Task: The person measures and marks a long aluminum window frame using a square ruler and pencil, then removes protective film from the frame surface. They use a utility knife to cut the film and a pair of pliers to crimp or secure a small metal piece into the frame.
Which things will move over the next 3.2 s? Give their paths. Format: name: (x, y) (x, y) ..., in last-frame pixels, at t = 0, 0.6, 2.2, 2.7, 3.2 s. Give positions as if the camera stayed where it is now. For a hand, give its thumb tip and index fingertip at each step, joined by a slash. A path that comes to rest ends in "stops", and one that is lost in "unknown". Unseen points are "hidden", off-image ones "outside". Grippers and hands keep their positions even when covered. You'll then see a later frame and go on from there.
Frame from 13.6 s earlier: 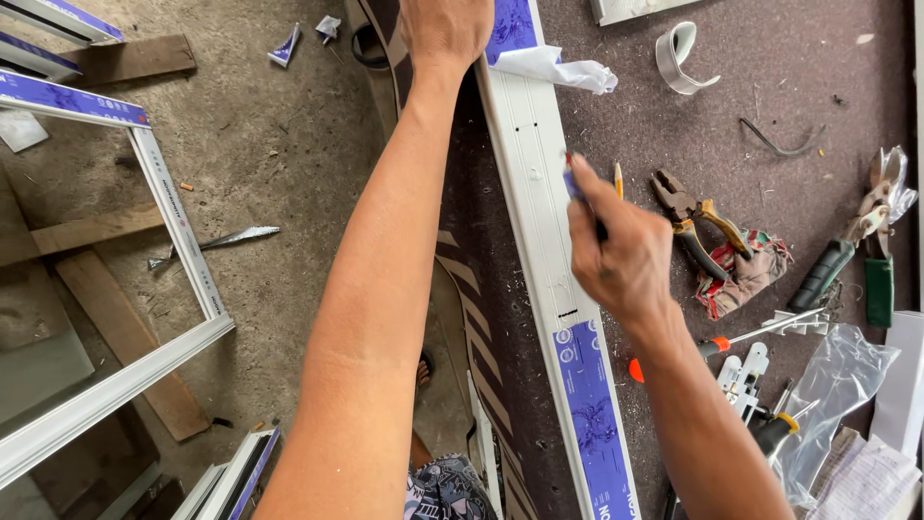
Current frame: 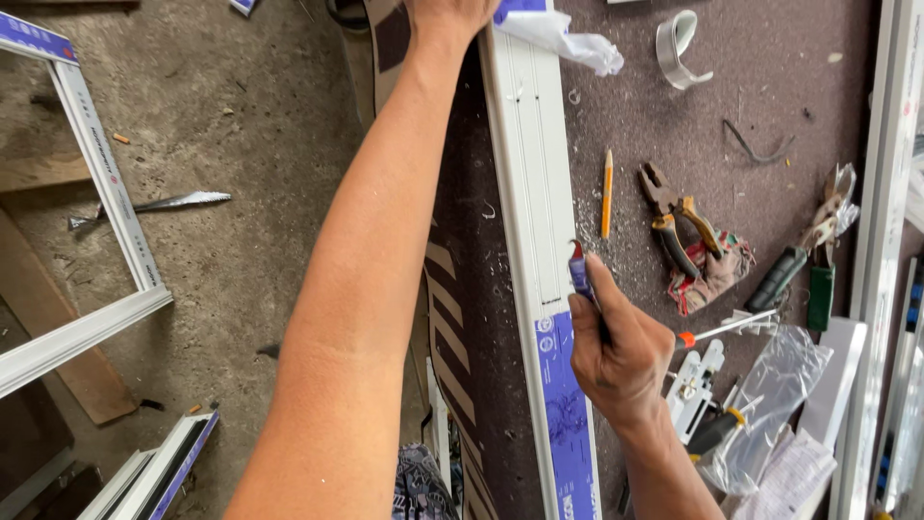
hooked utility knife with purple-wrapped handle: (582, 277) (537, 171) (565, 347) (605, 350) (566, 214)
right hand: (582, 300)/(601, 266) (537, 186)/(541, 143) (573, 378)/(575, 335) (595, 361)/(609, 330) (570, 228)/(576, 191)

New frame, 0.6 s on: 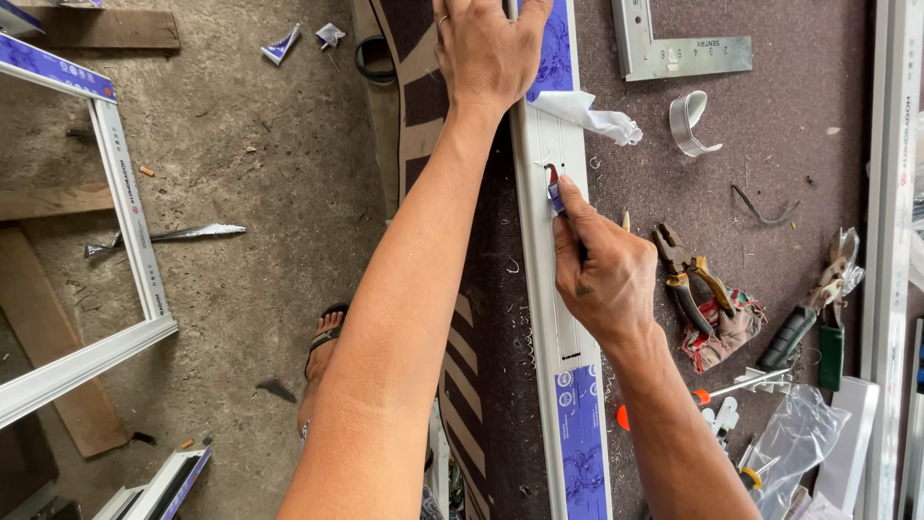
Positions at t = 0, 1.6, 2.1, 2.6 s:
hooked utility knife with purple-wrapped handle: (559, 202) (577, 376) (618, 381) (585, 245)
right hand: (558, 216)/(564, 176) (583, 408)/(588, 364) (606, 391)/(623, 362) (588, 259)/(597, 224)

